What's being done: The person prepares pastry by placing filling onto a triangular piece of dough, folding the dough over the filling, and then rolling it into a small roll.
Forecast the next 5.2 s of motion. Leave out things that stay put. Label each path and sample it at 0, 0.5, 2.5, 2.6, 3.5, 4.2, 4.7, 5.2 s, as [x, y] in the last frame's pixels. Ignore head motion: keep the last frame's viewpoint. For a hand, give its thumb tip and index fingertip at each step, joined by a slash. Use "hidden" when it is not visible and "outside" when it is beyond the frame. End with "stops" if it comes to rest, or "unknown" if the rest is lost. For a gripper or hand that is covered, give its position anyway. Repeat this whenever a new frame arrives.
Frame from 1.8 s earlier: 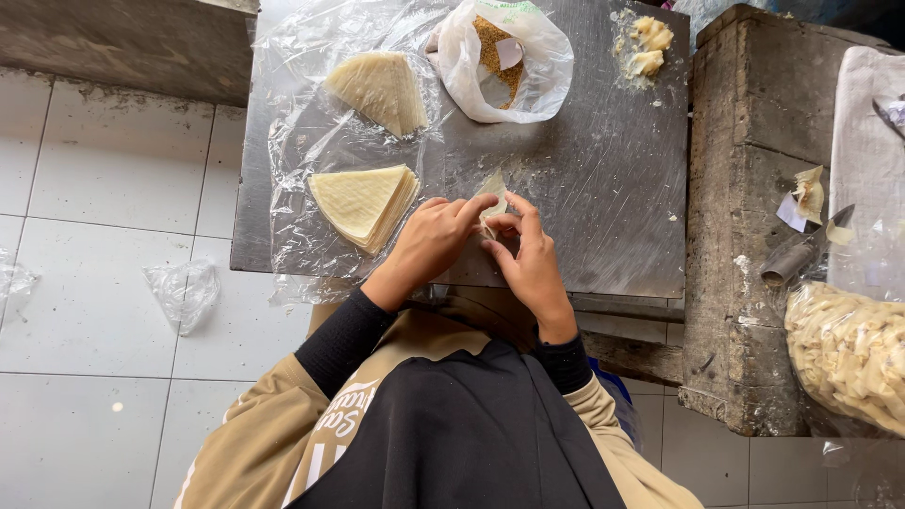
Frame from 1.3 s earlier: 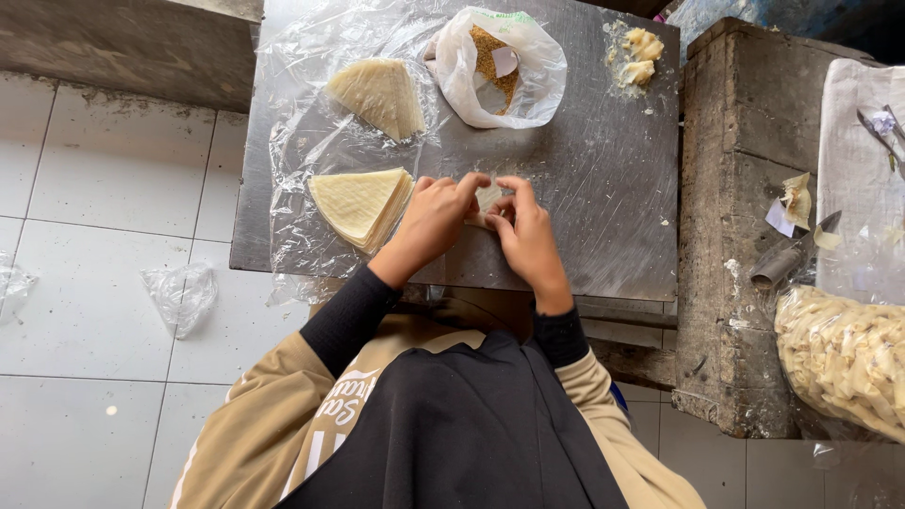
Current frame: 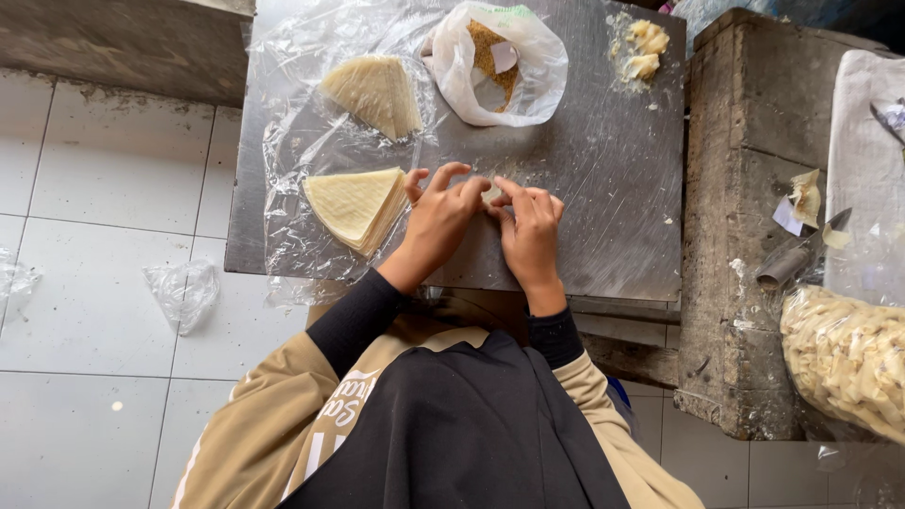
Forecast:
triangular pastry wrapper: hidden hidden [381, 196] [393, 202] [489, 217] stops
left hand: [470, 197]/[482, 187] [473, 212]/[481, 199] [355, 186]/[359, 176] [373, 187]/[377, 177] [472, 213]/[472, 191] stops

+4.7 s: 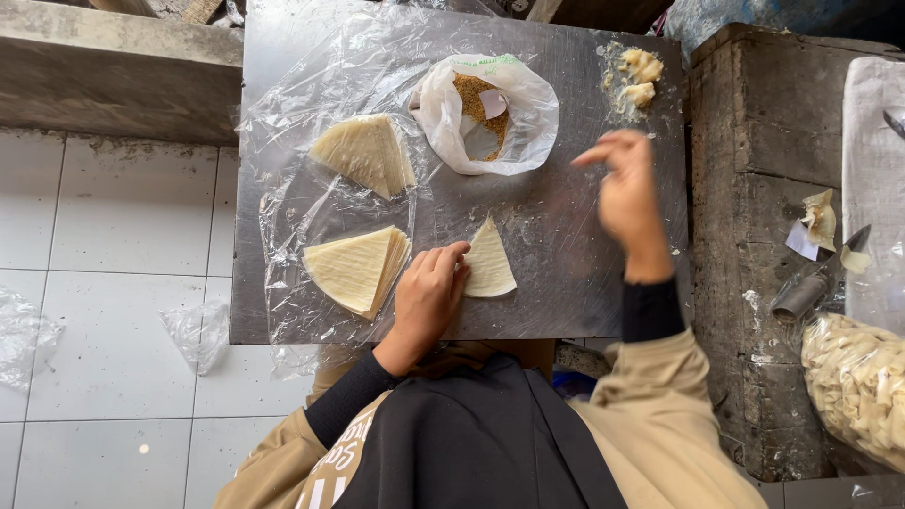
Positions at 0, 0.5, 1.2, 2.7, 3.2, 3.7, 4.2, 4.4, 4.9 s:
small white paper scoop: [492, 103] [492, 103] [482, 96] [502, 259] [491, 182] [482, 118] [501, 256] [489, 284] [498, 134]
left hand: [466, 265]/[465, 246] [466, 267]/[465, 247] [469, 274]/[463, 246] [454, 281]/[453, 254] [451, 279]/[452, 257] [451, 279]/[456, 258] [454, 281]/[454, 252] [459, 281]/[456, 251] [476, 274]/[479, 251]
right hand: [617, 184]/[581, 166] [549, 210]/[521, 199] [495, 85]/[493, 66] [510, 263]/[511, 254] [492, 85]/[489, 64] [502, 92]/[508, 72] [513, 230]/[521, 217] [496, 279]/[494, 274] [519, 105]/[526, 78]

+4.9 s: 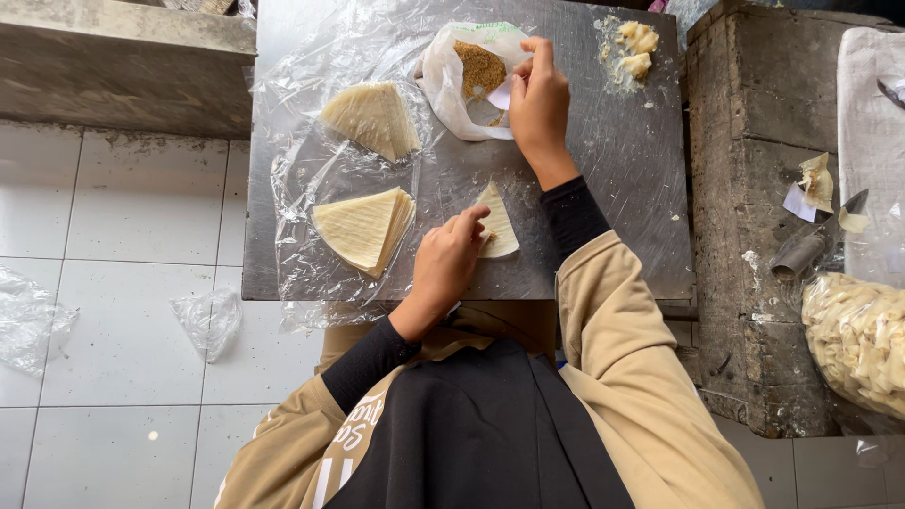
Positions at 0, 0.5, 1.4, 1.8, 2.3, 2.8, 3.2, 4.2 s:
right hand: [520, 74]/[527, 45] [518, 242]/[531, 219] [491, 257]/[499, 209] [495, 233]/[502, 192] [496, 230]/[506, 200] [497, 229]/[503, 200] [496, 227]/[504, 191] [495, 237]/[512, 199]

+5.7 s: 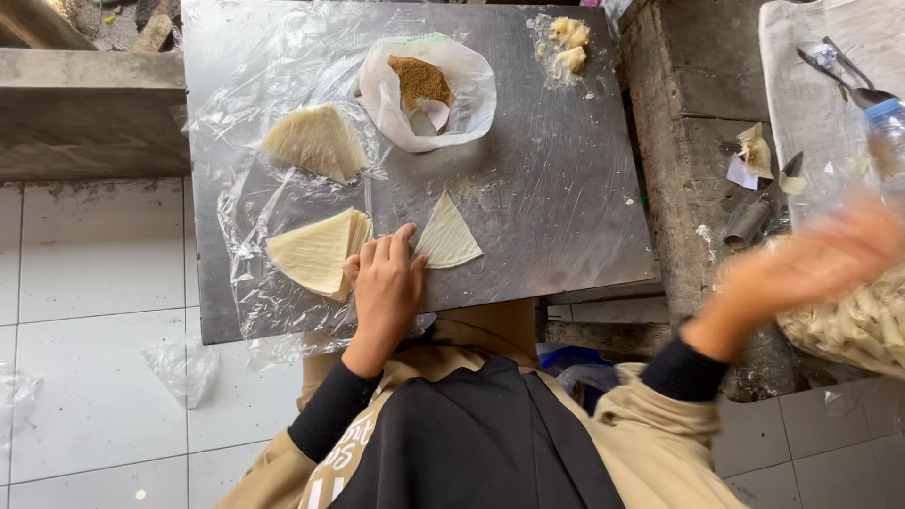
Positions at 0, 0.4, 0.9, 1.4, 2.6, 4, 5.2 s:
small white paper scoop: [433, 113] [433, 113] [433, 113] [433, 113] hidden hidden [444, 202]
left hand: [424, 259]/[409, 228] [419, 260]/[408, 232] [419, 253]/[407, 227] [420, 257]/[408, 231] [409, 246]/[402, 215] [425, 263]/[406, 226] [422, 263]/[405, 228]
right hand: [835, 207]/[845, 195] [570, 78]/[556, 57] [554, 135]/[531, 115] [455, 209]/[448, 199] [426, 103]/[408, 85] [413, 107]/[402, 90] [446, 185]/[447, 161]

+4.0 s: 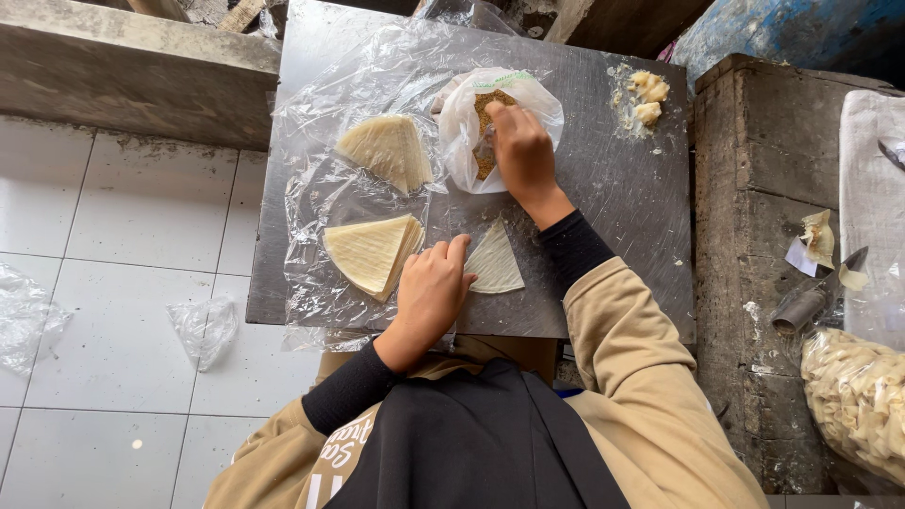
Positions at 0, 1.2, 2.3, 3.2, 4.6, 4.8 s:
small white paper scoop: hidden [509, 225] [494, 119] [503, 131] stops
left hand: [475, 278]/[465, 238] [473, 277]/[464, 239] [461, 282]/[467, 250] [485, 279]/[480, 248] [483, 284]/[498, 252] [484, 281]/[499, 257]
right hand: [496, 123]/[491, 104] [513, 206]/[519, 182] [525, 102]/[532, 76] [528, 282]/[538, 253] [506, 280]/[512, 247] [512, 289]/[517, 242]

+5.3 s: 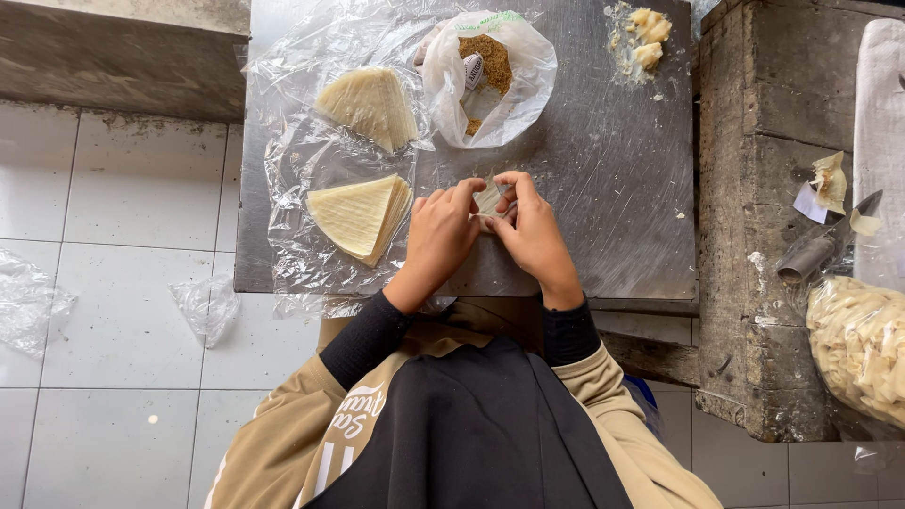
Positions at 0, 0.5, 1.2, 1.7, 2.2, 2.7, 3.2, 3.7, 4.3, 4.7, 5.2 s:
triangular pastry wrapper: [489, 204] [488, 206] [487, 200] [486, 211] [485, 229] [485, 221] [860, 281] hidden hidden hidden hidden
triangular pastry wrapper: hidden hidden hidden hidden hidden hidden [379, 196] [541, 250] [494, 240] stops
left hand: [474, 217]/[481, 188] [482, 220]/[471, 195] [471, 208]/[477, 186] [480, 220]/[472, 197] [482, 237]/[475, 219] [368, 190]/[353, 158] [358, 186]/[360, 164] [521, 230]/[525, 204] [471, 230]/[468, 206] stops
right hand: [490, 219]/[499, 180] [487, 222]/[504, 184] [490, 211]/[500, 176] [491, 217]/[503, 188] [493, 233]/[501, 204] [483, 222]/[492, 185] [843, 307]/[865, 308] unknown

